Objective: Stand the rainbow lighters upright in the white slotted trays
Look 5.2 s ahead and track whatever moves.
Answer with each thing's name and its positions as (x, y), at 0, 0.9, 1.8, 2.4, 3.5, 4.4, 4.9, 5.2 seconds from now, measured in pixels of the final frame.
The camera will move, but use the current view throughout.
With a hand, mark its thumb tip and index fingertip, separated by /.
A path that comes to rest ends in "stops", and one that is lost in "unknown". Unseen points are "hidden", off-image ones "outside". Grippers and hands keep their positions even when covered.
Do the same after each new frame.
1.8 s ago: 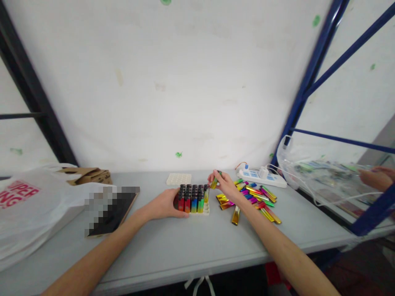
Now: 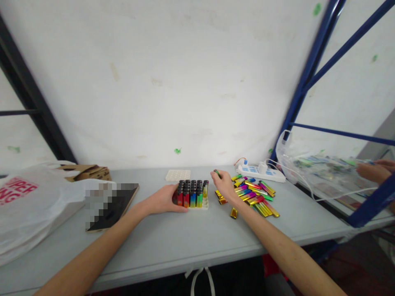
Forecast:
green and gold lighter: (218, 174) (206, 191) (206, 191) (206, 191) (206, 191) (206, 191) hidden hidden
gold rainbow lighter: hidden hidden hidden (220, 182) hidden (212, 187) (206, 196) (206, 196)
right hand: (211, 172)/(217, 181) (204, 185)/(202, 184) (216, 178)/(214, 179) (222, 183)/(221, 183) unknown

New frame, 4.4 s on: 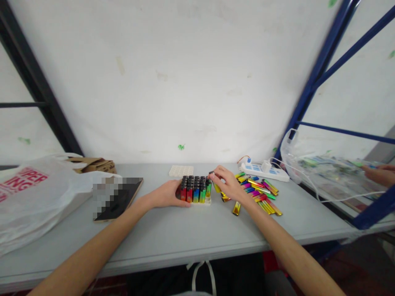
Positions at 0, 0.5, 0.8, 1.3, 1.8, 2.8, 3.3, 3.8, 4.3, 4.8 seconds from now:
gold rainbow lighter: (215, 183) (209, 192) stops
green and gold lighter: hidden hidden hidden hidden hidden hidden hidden (262, 181) (242, 167) (223, 168)
right hand: (211, 175)/(211, 182) (208, 186)/(206, 183) (209, 187)/(207, 184) (209, 186)/(207, 183) (208, 187)/(208, 185) (231, 172)/(231, 171) (238, 173)/(240, 173) (262, 183)/(260, 181) (239, 163)/(238, 161) (215, 164)/(223, 175)

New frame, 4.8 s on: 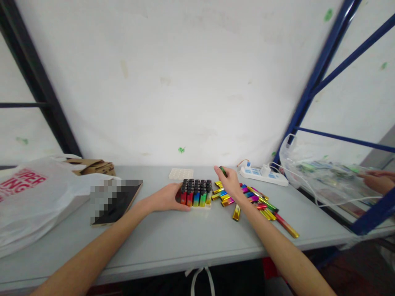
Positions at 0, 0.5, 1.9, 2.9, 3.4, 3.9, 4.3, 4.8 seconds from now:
white slotted tray filled with lighters: (196, 201) (195, 202) (195, 202) (195, 191) (206, 180) (207, 177) (208, 178) (205, 175)
white slotted tray: (181, 173) (181, 173) (181, 173) (181, 173) (181, 173) (184, 172) (184, 177) (196, 191)
green and gold lighter: (223, 172) (222, 176) (210, 198) (206, 189) (216, 177) (218, 175) (218, 174) (216, 172)
left hand: (191, 209)/(189, 193) (191, 210)/(190, 191) (190, 210)/(191, 192) (191, 197)/(186, 188) (203, 186)/(198, 182) (197, 182)/(191, 169) (176, 185)/(176, 178) (185, 202)/(188, 190)
right hand: (215, 167)/(223, 178) (216, 172)/(221, 181) (209, 202)/(211, 191) (215, 185)/(213, 182) (219, 189)/(217, 185) (219, 187)/(218, 184) (212, 188)/(209, 185) unknown

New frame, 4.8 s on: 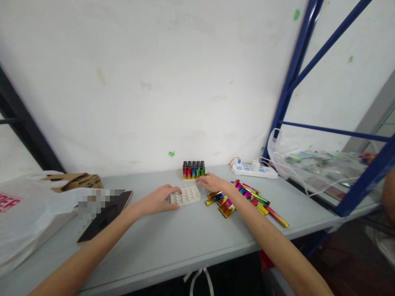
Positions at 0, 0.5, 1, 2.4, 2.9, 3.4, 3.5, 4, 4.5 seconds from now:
white slotted tray: (186, 195) (187, 197) (195, 200) (197, 200) (197, 200) (196, 200) (196, 200) (196, 201) (195, 196)
green and gold lighter: hidden (217, 183) (213, 177) (203, 179) (202, 179) (192, 191) (188, 189) (185, 190) (182, 188)
left hand: (178, 207)/(181, 194) (180, 209)/(177, 195) (188, 214)/(185, 199) (191, 213)/(186, 197) (191, 213)/(186, 198) (191, 212)/(186, 199) (191, 212)/(187, 198) (190, 212)/(187, 198) (186, 207)/(182, 198)

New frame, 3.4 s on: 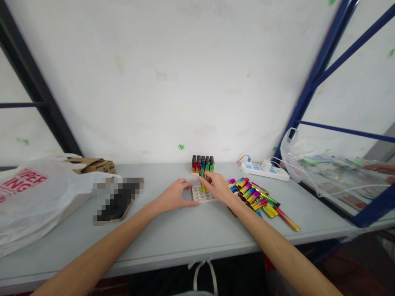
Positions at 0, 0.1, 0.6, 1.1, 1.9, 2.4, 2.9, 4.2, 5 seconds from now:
green and gold lighter: (203, 183) (200, 182) (196, 182) (193, 180) (193, 180) (193, 180) (193, 180) (193, 180) hidden
magenta and gold lighter: hidden hidden hidden hidden (223, 168) (218, 167) (218, 171) (198, 186) (194, 184)
right hand: (198, 178)/(205, 184) (198, 179)/(204, 184) (195, 184)/(197, 185) (224, 179)/(221, 175) (217, 167)/(216, 169) (212, 164)/(214, 173) (213, 169)/(216, 178) (197, 184)/(199, 187) (220, 175)/(225, 176)

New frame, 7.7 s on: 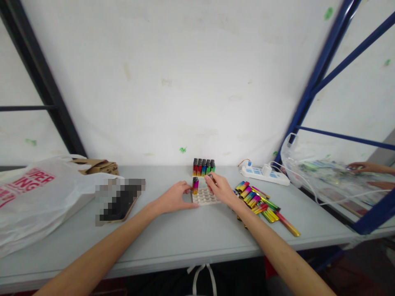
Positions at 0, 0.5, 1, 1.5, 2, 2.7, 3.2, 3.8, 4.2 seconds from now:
gold rainbow lighter: (212, 179) (199, 191) (195, 194) (195, 192) (195, 192) (195, 192) (195, 192) (195, 192) hidden
red and gold lighter: hidden hidden hidden hidden (234, 173) (222, 176) (220, 176) (201, 193) (196, 194)
right hand: (205, 177)/(209, 185) (198, 186)/(201, 191) (193, 189)/(201, 193) (237, 179)/(242, 179) (232, 176)/(230, 174) (216, 173)/(221, 183) (212, 174)/(217, 183) (199, 188)/(205, 194) (194, 193)/(197, 191)

